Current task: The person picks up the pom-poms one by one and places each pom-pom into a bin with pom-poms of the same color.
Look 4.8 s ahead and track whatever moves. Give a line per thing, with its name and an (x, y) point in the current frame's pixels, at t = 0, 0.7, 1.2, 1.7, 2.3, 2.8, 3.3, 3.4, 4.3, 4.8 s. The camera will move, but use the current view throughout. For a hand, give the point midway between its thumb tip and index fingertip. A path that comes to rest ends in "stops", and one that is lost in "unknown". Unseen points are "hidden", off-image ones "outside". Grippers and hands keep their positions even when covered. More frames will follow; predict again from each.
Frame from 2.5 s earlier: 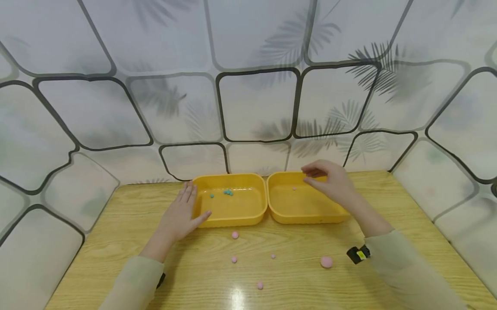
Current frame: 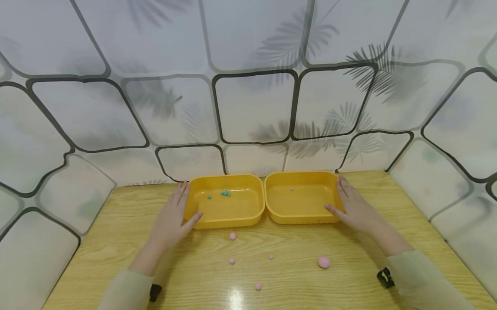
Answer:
left hand: (195, 198) (201, 212) (210, 223) (219, 233) (227, 235) (230, 234) (234, 235) (234, 235) (236, 235) (242, 234)

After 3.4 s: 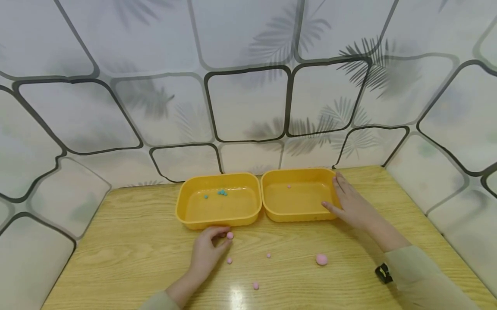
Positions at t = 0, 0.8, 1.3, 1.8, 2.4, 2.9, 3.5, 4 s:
medium pink pom-pom: (230, 235) (229, 235) (236, 235) (251, 237) (262, 225) (270, 211) (278, 195) (278, 183)
left hand: (231, 235) (232, 234) (239, 233) (254, 234) (265, 223) (274, 209) (280, 193) (279, 182)

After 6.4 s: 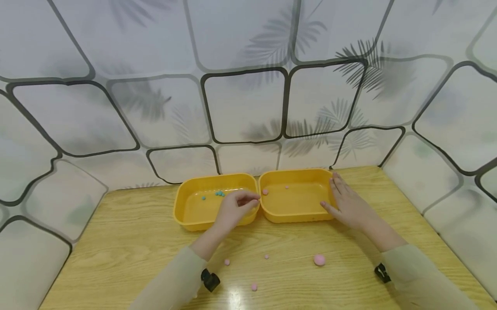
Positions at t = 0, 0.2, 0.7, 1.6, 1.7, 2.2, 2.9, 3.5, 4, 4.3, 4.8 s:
small pink pom-pom: (227, 262) (227, 262) (227, 262) (227, 262) (227, 262) (227, 262) (227, 262) (228, 261) (229, 260) (230, 257) (235, 249)
left hand: (259, 199) (253, 203) (241, 216) (230, 238) (229, 239) (229, 250) (231, 257) (232, 259) (232, 260) (233, 257) (239, 250)

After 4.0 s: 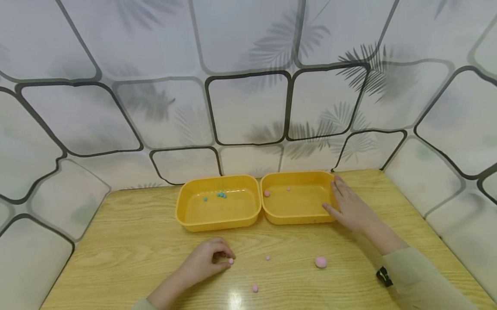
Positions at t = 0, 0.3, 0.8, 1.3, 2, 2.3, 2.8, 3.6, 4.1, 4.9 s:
small pink pom-pom: (231, 261) (231, 258) (236, 250) (250, 244) (260, 235) (268, 232) (277, 217) (282, 190) (283, 190) hidden
left hand: (234, 261) (235, 259) (241, 251) (253, 243) (263, 235) (270, 231) (278, 216) (284, 190) stops

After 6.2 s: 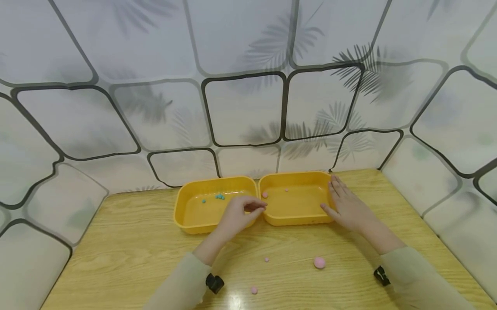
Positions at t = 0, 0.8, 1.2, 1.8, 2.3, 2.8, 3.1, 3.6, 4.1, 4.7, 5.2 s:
tiny pink pom-pom: (266, 259) (266, 259) (266, 259) (266, 259) (267, 258) (266, 258) (268, 256) (267, 252) (273, 242) (279, 223) (283, 200)
left hand: (266, 207) (262, 236) (264, 246) (269, 257) (269, 258) (269, 258) (270, 256) (269, 252) (274, 241) (281, 223) (285, 199)

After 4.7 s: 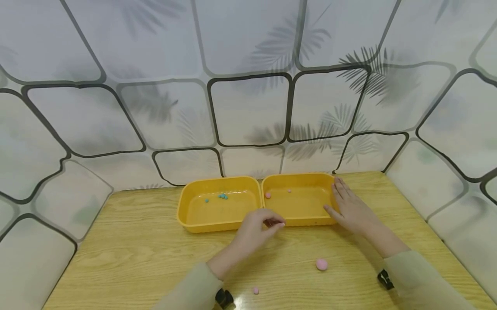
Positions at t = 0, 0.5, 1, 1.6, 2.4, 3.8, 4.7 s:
tiny pink pom-pom: (282, 224) (286, 201) (288, 191) (285, 188) (293, 193) stops
left hand: (284, 224) (288, 200) (289, 191) (285, 188) (283, 187) (266, 217) (262, 251)

